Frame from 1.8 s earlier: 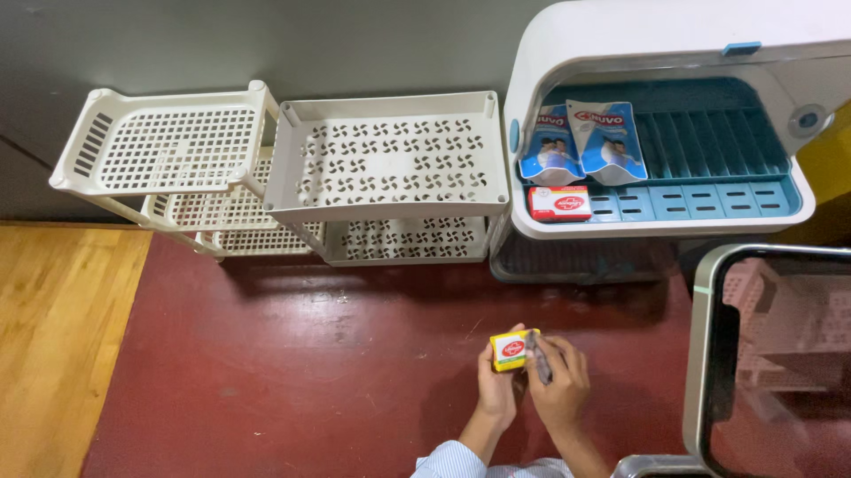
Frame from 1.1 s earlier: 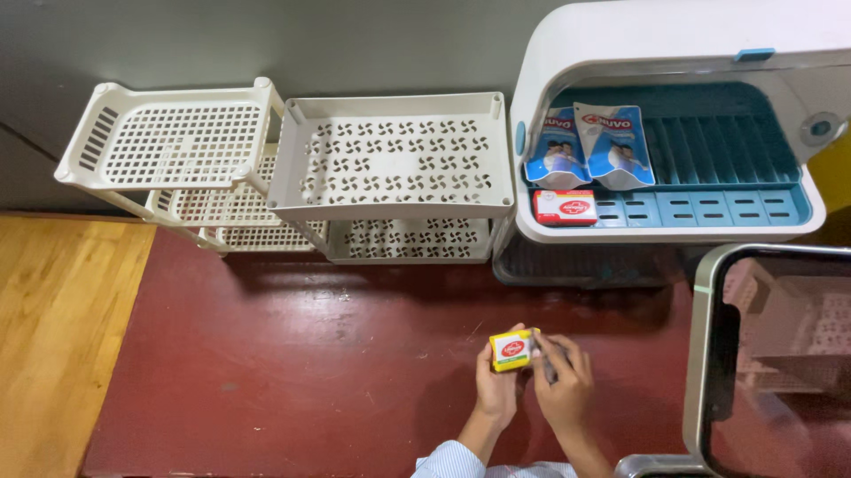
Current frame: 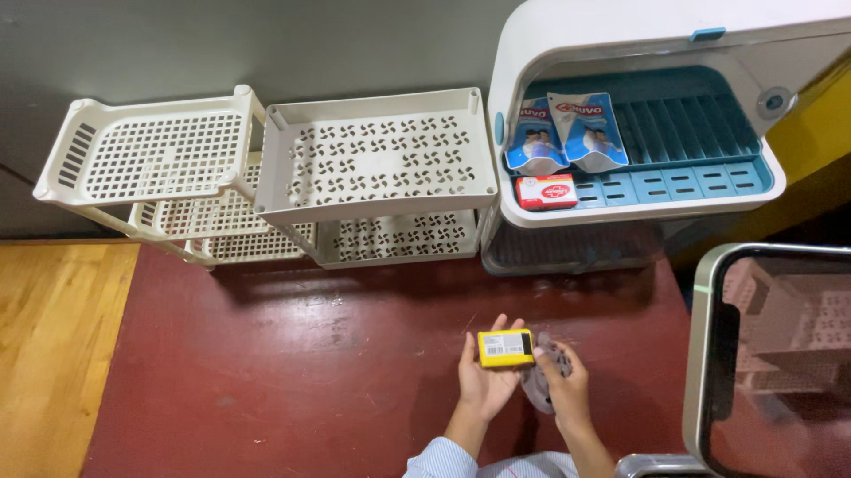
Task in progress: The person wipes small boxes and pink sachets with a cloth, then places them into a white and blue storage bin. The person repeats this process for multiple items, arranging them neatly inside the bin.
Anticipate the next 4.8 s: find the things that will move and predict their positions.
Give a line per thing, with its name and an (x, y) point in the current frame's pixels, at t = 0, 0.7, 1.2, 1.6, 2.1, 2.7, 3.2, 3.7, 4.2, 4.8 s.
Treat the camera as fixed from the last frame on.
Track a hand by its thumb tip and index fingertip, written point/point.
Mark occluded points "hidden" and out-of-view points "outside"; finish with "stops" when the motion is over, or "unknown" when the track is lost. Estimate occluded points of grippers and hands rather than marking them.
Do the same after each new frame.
yellow soap box: (505, 348) (502, 349) (507, 341) (504, 340) (509, 347) (510, 339) (563, 300) (639, 185) (592, 185) (607, 181)
grey cloth: (541, 378) (519, 361) (494, 366) (494, 368) (513, 356) (546, 350) stops
left hand: (467, 332)/(503, 314) (476, 339)/(504, 319) (475, 340)/(518, 340) (470, 338)/(512, 335) (476, 341)/(516, 337) (478, 330)/(508, 322) (568, 301)/(553, 284) (573, 229)/(575, 185) (553, 232)/(569, 188) (553, 234)/(568, 192)
right hand: (542, 353)/(543, 346) (511, 365)/(512, 347) (494, 367)/(492, 349) (498, 369)/(495, 352) (510, 362)/(507, 346) (542, 352)/(545, 335) (568, 329)/(582, 295) (660, 184)/(677, 170) (612, 195)/(625, 176) (635, 325)/(664, 292)

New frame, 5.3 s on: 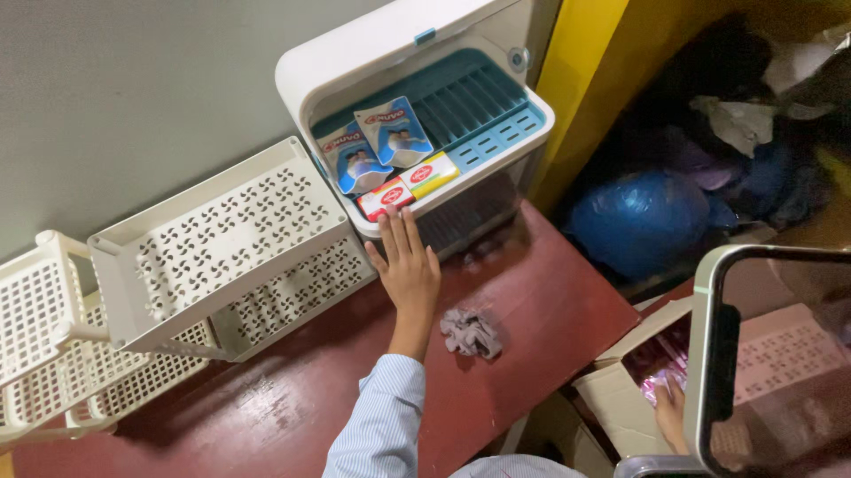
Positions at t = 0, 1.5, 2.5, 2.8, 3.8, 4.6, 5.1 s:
bunch of pink sachets: (661, 378) (698, 400) (697, 409) (690, 408) (762, 410) (439, 337) (300, 392)
left hand: (429, 248)/(402, 210) (720, 427)/(699, 409) (694, 422)/(652, 373) (685, 406)/(649, 384) (752, 417)/(717, 367) (434, 346)/(393, 318) (297, 394)/(256, 387)
right hand: (643, 382)/(655, 363) (718, 431)/(734, 419) (706, 422)/(733, 420) (685, 411)/(707, 410) (749, 430)/(748, 408) (453, 347)/(442, 322) (329, 378)/(322, 372)

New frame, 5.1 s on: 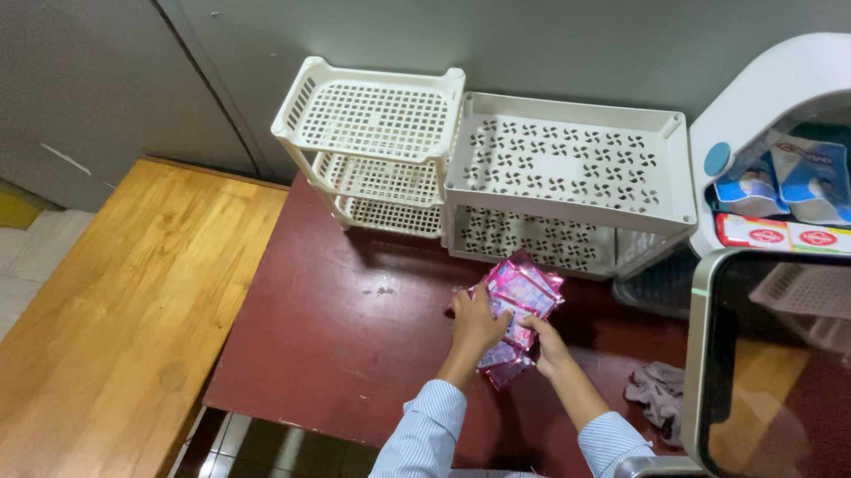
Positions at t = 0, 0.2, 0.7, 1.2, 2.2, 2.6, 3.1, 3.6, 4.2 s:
bunch of pink sachets: (516, 316) (495, 325) (502, 329) stops
pink sachet: outside outside outside outside (542, 324) (517, 298) (517, 298) hidden hidden
left hand: (509, 315)/(482, 284) (488, 333)/(476, 307) (612, 363)/(603, 329) outside/(793, 463) (551, 335)/(514, 315) (530, 367)/(517, 326) (769, 454)/(776, 406) outside outside
right hand: (523, 322)/(516, 313) (525, 331)/(531, 321) (634, 364)/(642, 349) outside (567, 343)/(566, 318) (535, 370)/(526, 346) (801, 465)/(803, 446) outside outside

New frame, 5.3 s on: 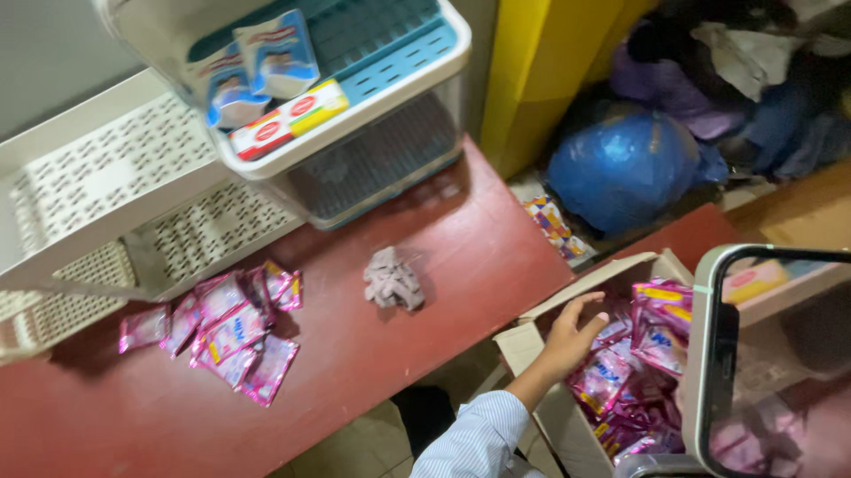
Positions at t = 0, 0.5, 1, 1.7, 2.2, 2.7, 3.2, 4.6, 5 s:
grey cloth: (394, 279) (394, 279) (394, 279) (394, 279) (394, 279) (386, 278) (388, 282) (377, 309) (384, 298)
bunch of pink sachets: (661, 325) (479, 271) (270, 311) (241, 309) (256, 306) (209, 324) stops
pink sachet: hidden hidden hidden (207, 317) (248, 308) (355, 307) (367, 311) stops
left hand: (605, 319)/(601, 297) (452, 285)/(438, 261) (219, 326)/(216, 324) (217, 346)/(188, 330) (241, 340)/(200, 323) (360, 324)/(353, 305) (375, 336)/(353, 303) stops
right hand: (658, 347)/(666, 321) (494, 293)/(491, 275) (256, 330)/(261, 306) (222, 342)/(206, 319) (265, 335)/(255, 316) (370, 315)/(361, 296) (392, 303)/(376, 286) (379, 322)/(364, 314) (383, 310)/(375, 303)

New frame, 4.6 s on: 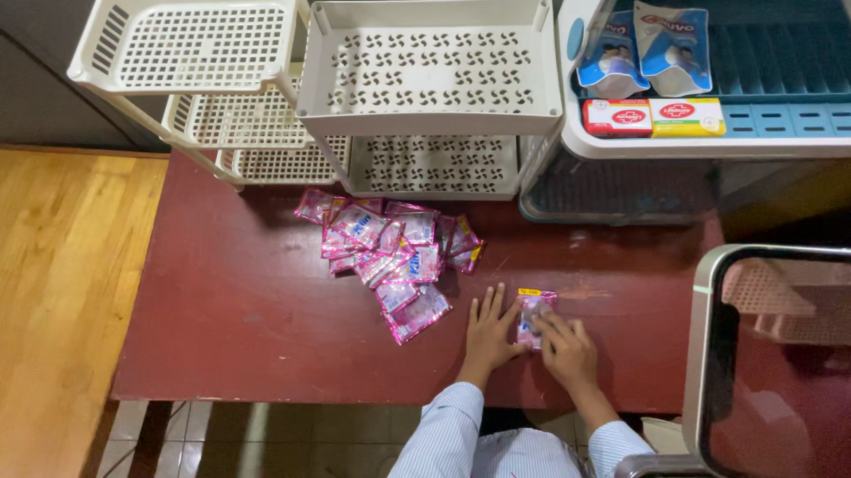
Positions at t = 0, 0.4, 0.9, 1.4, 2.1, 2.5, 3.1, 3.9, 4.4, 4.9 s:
grey cloth: (537, 319) (546, 312) (539, 311) (535, 317) (545, 320) (536, 343) (539, 304) (532, 331) (536, 342) (536, 340)
right hand: (547, 337)/(538, 321) (557, 328)/(552, 317) (547, 330)/(536, 313) (537, 336)/(529, 320) (553, 325)/(547, 315) (544, 345)/(536, 334) (547, 317)/(538, 308) (549, 344)/(537, 331) (547, 350)/(539, 337) (544, 354)/(533, 341)

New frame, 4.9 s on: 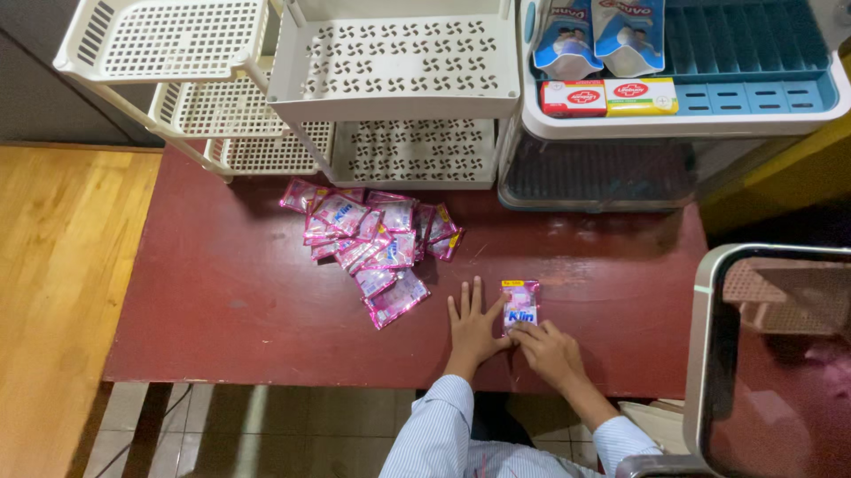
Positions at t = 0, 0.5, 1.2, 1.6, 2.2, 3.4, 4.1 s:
grey cloth: (521, 332) (522, 328) (537, 296) (542, 292) (518, 304) (519, 318) (531, 292)
right hand: (521, 342)/(511, 329) (528, 339)/(515, 327) (539, 310)/(528, 296) (538, 306)/(525, 293) (523, 319)/(509, 307) (525, 332)/(512, 320) (534, 308)/(522, 294)

